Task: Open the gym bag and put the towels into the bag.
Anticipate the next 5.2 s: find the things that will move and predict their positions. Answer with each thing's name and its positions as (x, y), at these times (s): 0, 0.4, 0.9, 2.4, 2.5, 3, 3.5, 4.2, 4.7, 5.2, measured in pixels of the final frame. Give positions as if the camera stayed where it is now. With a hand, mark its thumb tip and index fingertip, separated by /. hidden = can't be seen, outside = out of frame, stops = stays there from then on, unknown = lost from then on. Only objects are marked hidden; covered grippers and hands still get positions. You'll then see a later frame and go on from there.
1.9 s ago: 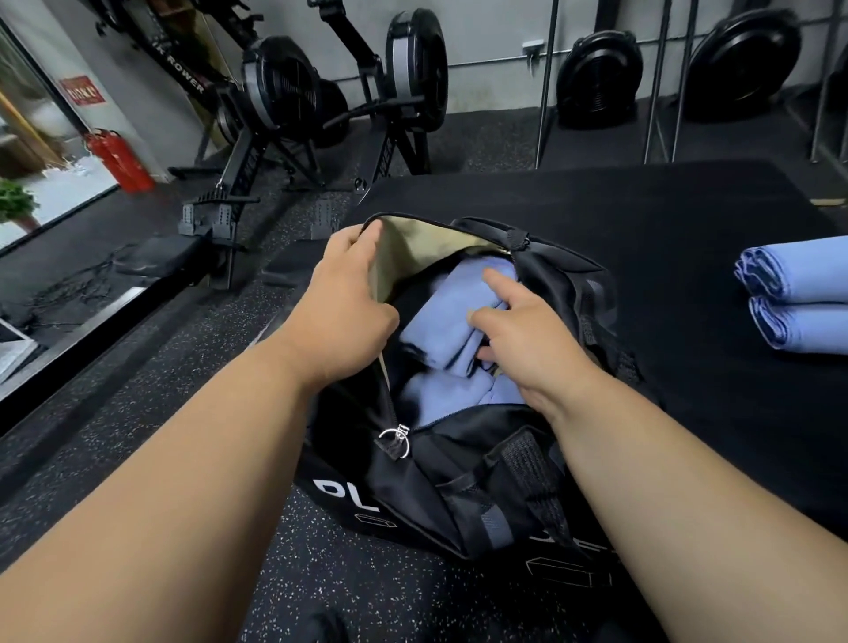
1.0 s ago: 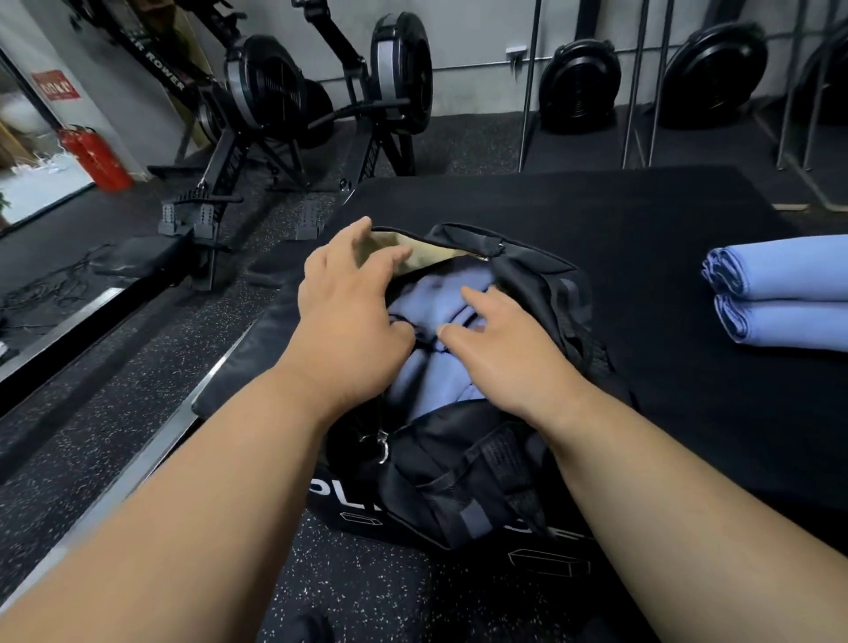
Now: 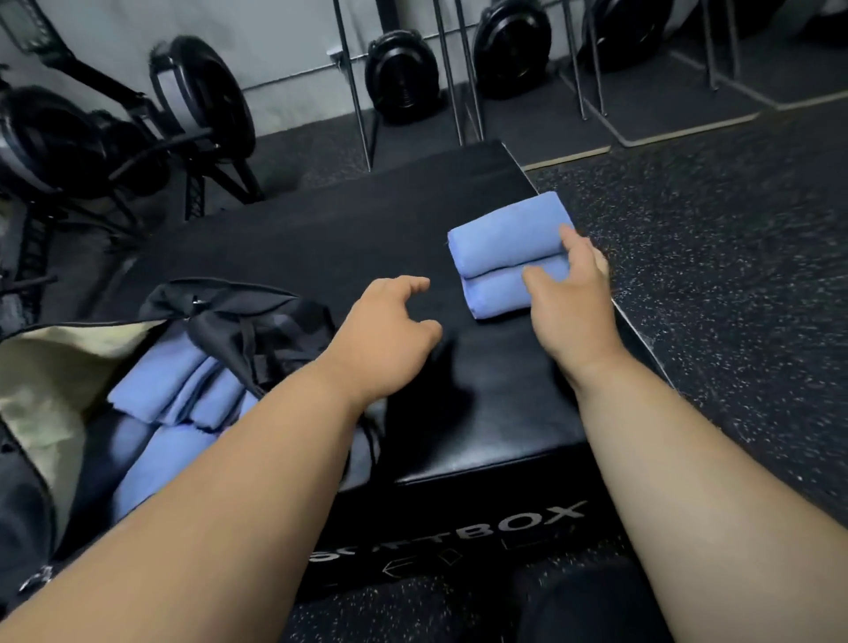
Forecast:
black gym bag: (172, 431) (172, 431) (172, 431) (202, 464) (206, 463) (217, 461) (172, 473) (171, 477) (135, 463) (135, 463)
rolled blue towel: (510, 235) (501, 237) (469, 270) (200, 413) (182, 418) (159, 418) (99, 447) (82, 474) (88, 470) (95, 465)
left hand: (430, 328)/(427, 279) (481, 264)/(469, 238) (414, 256)/(415, 258) (24, 559)/(70, 536) (12, 556)/(65, 543) (38, 527)/(57, 515) outside outside (113, 476)/(109, 464) (327, 398)/(333, 387)
right hand: (534, 272)/(562, 230) (533, 263)/(570, 225) (512, 242)/(548, 274) (148, 419)/(112, 416) (127, 428)/(95, 423) (134, 425)/(87, 426) (50, 499)/outside outside/(70, 561) (193, 376)/(142, 369) (500, 300)/(524, 261)

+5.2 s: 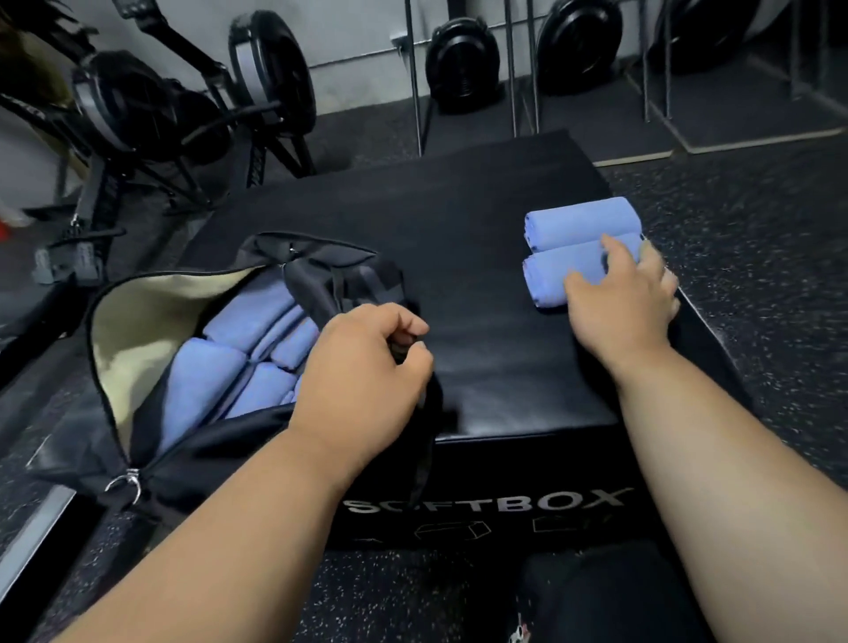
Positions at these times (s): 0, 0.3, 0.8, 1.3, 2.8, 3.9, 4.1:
black gym bag: (238, 384) (238, 384) (238, 384) (238, 384) (263, 403) (283, 385) (278, 378)
rolled blue towel: (580, 270) (581, 271) (546, 290) (500, 273) (229, 380) (310, 324) (318, 307)
left hand: (416, 346)/(423, 336) (454, 328)/(457, 318) (472, 348)/(478, 334) (452, 330)/(427, 302) (220, 385)/(214, 342) (290, 346)/(288, 324) (302, 322)/(309, 303)
right hand: (577, 279)/(603, 245) (598, 269)/(619, 260) (581, 290)/(594, 311) (526, 285)/(527, 249) (385, 323)/(358, 327) (410, 328)/(385, 264) (410, 328)/(385, 259)

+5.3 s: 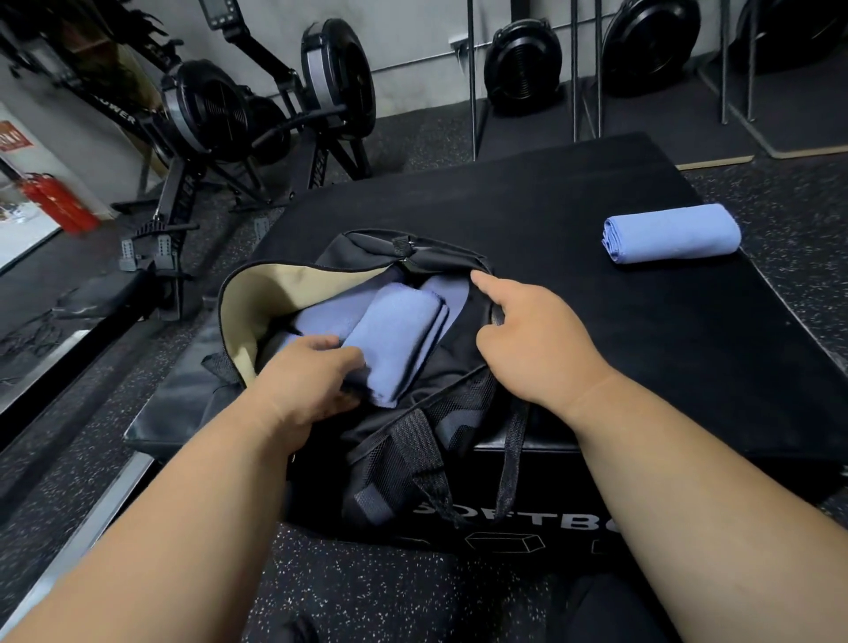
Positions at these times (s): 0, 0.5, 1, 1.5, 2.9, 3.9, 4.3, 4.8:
black gym bag: (371, 378) (373, 377) (372, 374) (366, 372) (386, 294) (386, 294) (380, 389) (356, 392)
rolled blue towel: (395, 338) (400, 314) (405, 302) (409, 315) (396, 302) hidden hidden hidden
rolled blue towel: (672, 235) (672, 235) (672, 235) (672, 235) (688, 231) (524, 319) (392, 331) (280, 409)
left hand: (371, 363)/(366, 357) (384, 328)/(392, 317) (390, 308)/(403, 311) (393, 311)/(383, 316) (643, 234)/(625, 257) (463, 289)/(441, 280) (310, 440)/(319, 417) (271, 575)/(295, 552)
right hand: (493, 328)/(470, 261) (494, 330)/(465, 265) (495, 330)/(468, 264) (494, 330)/(467, 269) (703, 285)/(723, 255) (512, 311)/(499, 296) (423, 309)/(403, 242) (336, 384)/(331, 331)

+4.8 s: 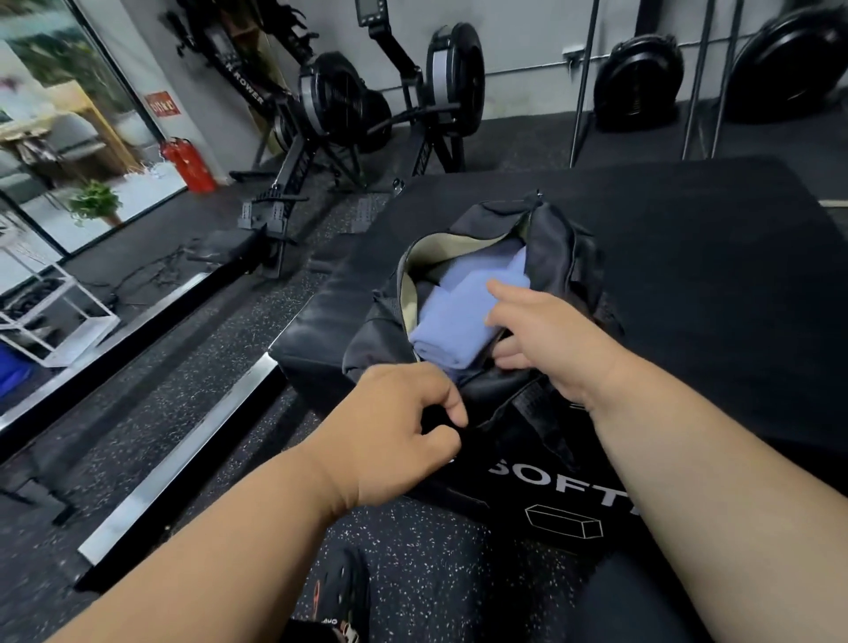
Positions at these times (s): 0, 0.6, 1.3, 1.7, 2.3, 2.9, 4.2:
black gym bag: (484, 338) (487, 344) (484, 346) (485, 343) (472, 336) (484, 335) (535, 325)
rolled blue towel: (464, 318) (458, 368) (448, 378) (439, 364) (439, 364) (439, 364) hidden
left hand: (448, 432)/(460, 425) (453, 459)/(462, 442) (437, 479)/(445, 445) (438, 468)/(449, 434) (456, 464)/(465, 432) (401, 408)/(416, 389) (412, 297)/(391, 275)
right hand: (489, 318)/(482, 279) (511, 360)/(468, 337) (512, 368)/(472, 359) (535, 358)/(516, 369) (531, 352)/(522, 375) (547, 253)/(550, 266) (627, 270)/(640, 224)

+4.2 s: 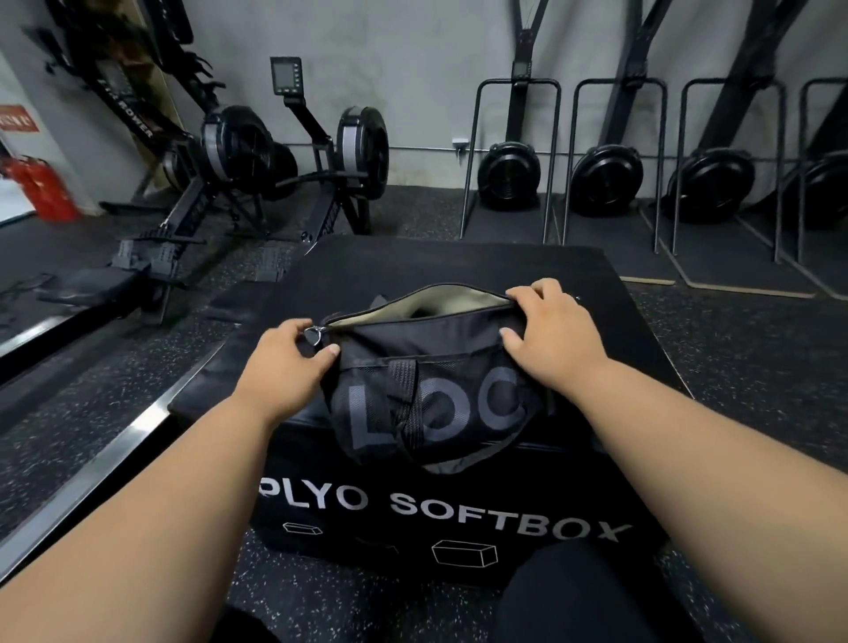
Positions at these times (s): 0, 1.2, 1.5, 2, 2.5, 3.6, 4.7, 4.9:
black gym bag: (437, 374) (447, 368) (445, 369) (443, 375) (437, 372) (443, 379) (442, 330) (431, 344)
left hand: (336, 351)/(315, 331) (315, 340)/(316, 325) (315, 349)/(318, 333) (314, 357)/(315, 340) (318, 341)/(320, 344) (300, 337)/(302, 322) (340, 259)/(338, 256) (335, 287)/(328, 284)
right hand: (503, 333)/(510, 299) (341, 325)/(329, 331) (338, 323)/(325, 319) (316, 327)/(315, 340) (327, 330)/(323, 341) (431, 315)/(418, 314) (486, 255)/(471, 241) (473, 278)/(453, 272)

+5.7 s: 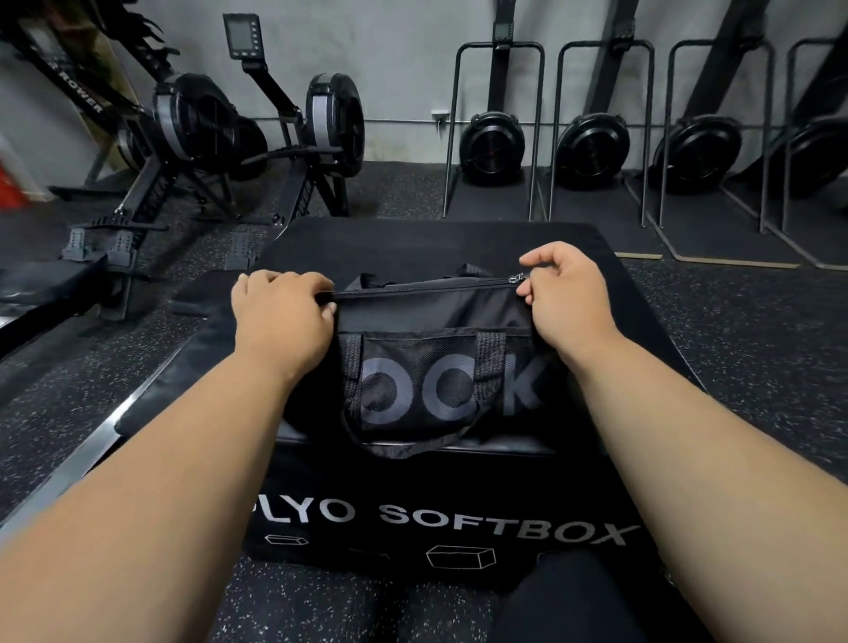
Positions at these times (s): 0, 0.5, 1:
black gym bag: (435, 358) (441, 359) (408, 354)
left hand: (324, 301)/(324, 290) (330, 311)/(321, 287) (385, 363)/(355, 312)
right hand: (549, 282)/(522, 265) (565, 289)/(556, 275) (486, 335)/(503, 308)

